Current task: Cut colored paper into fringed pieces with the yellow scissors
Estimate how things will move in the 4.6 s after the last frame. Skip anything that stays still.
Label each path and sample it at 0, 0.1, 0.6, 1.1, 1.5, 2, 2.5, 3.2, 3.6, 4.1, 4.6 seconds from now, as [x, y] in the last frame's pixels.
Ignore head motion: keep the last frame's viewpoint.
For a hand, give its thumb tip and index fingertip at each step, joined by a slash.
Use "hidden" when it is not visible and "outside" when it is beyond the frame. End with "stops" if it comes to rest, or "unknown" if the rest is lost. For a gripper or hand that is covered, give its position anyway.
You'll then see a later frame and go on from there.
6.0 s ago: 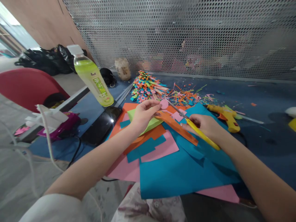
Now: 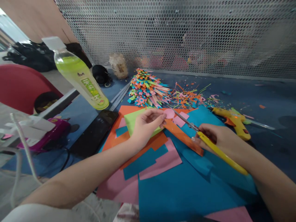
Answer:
left hand: [167, 115]/[165, 115] [167, 116]/[166, 116] [168, 117]/[166, 116] [169, 117]/[166, 116] [167, 115]/[164, 114] [171, 117]/[167, 118] [172, 118]/[166, 117] [171, 117]/[167, 119] [170, 116]/[166, 117] [171, 118]/[167, 118] [169, 115]/[164, 115]

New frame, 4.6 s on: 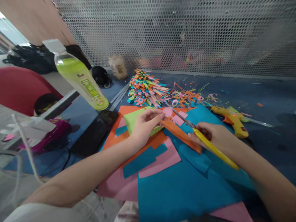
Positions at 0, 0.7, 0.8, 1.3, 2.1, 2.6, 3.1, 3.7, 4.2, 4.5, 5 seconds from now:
yellow-handled scissors: [196, 131] [196, 132] [196, 132] [196, 132] [195, 130] [196, 119] [194, 120] [200, 114] [210, 107] [206, 109] [196, 120]
left hand: [167, 113]/[163, 114] [166, 114]/[162, 112] [166, 114]/[162, 112] [164, 113]/[162, 109] [164, 114]/[162, 110] [164, 118]/[163, 115] [161, 121]/[162, 118] [175, 114]/[180, 105] [192, 130]/[198, 117] [192, 129]/[195, 116] [187, 132]/[190, 130]
right hand: [184, 135]/[202, 139] [184, 134]/[203, 139] [184, 134]/[203, 139] [183, 135]/[205, 140] [183, 133]/[205, 138] [191, 122]/[205, 127] [190, 124]/[198, 124] [199, 118]/[205, 121] [208, 113]/[214, 115] [197, 114]/[202, 118] [193, 126]/[196, 126]

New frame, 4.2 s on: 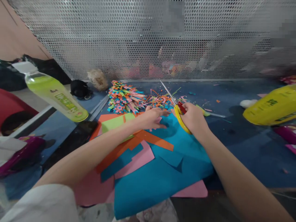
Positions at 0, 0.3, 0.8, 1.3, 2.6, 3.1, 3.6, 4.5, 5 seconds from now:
yellow-handled scissors: [176, 107] [174, 109] [167, 118] [162, 126] [186, 101] [195, 109] [199, 108] [167, 115] [166, 119]
orange paper strip: [156, 141] [156, 141] [156, 141] [156, 141] [156, 141] [156, 141] [156, 141] [156, 141] [151, 152]
left hand: [165, 128]/[170, 116] [166, 127]/[168, 116] [161, 130]/[164, 128] [159, 121]/[164, 121] [169, 115]/[173, 111] [175, 118]/[175, 111] [172, 107]/[171, 107] [141, 125]/[142, 121] [142, 126]/[142, 116]
right hand: [175, 112]/[180, 113] [167, 114]/[172, 116] [165, 124]/[168, 124] [163, 131]/[167, 128] [185, 110]/[184, 108] [194, 113]/[196, 111] [196, 110]/[198, 108] [169, 117]/[172, 112] [166, 123]/[170, 118]

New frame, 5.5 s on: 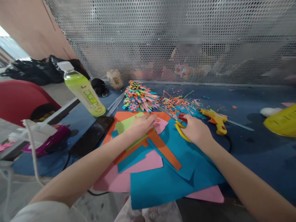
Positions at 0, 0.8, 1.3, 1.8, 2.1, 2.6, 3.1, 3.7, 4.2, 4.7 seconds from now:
yellow-handled scissors: [177, 121] [178, 128] [180, 129] [188, 131] [188, 130] [193, 120] [185, 123] [186, 123] [188, 120] [186, 122]
left hand: [153, 123]/[157, 117] [164, 130]/[165, 126] [166, 132]/[166, 127] [167, 132]/[166, 125] [167, 133]/[166, 127] [166, 133]/[165, 129] [167, 133]/[164, 126] [167, 134]/[164, 126] [167, 130]/[163, 122] [166, 129]/[162, 124]
right hand: [178, 125]/[181, 120] [165, 130]/[173, 124] [164, 131]/[175, 129] [168, 131]/[176, 128] [168, 132]/[178, 127] [169, 131]/[176, 126] [165, 130]/[174, 129] [167, 133]/[174, 128] stops

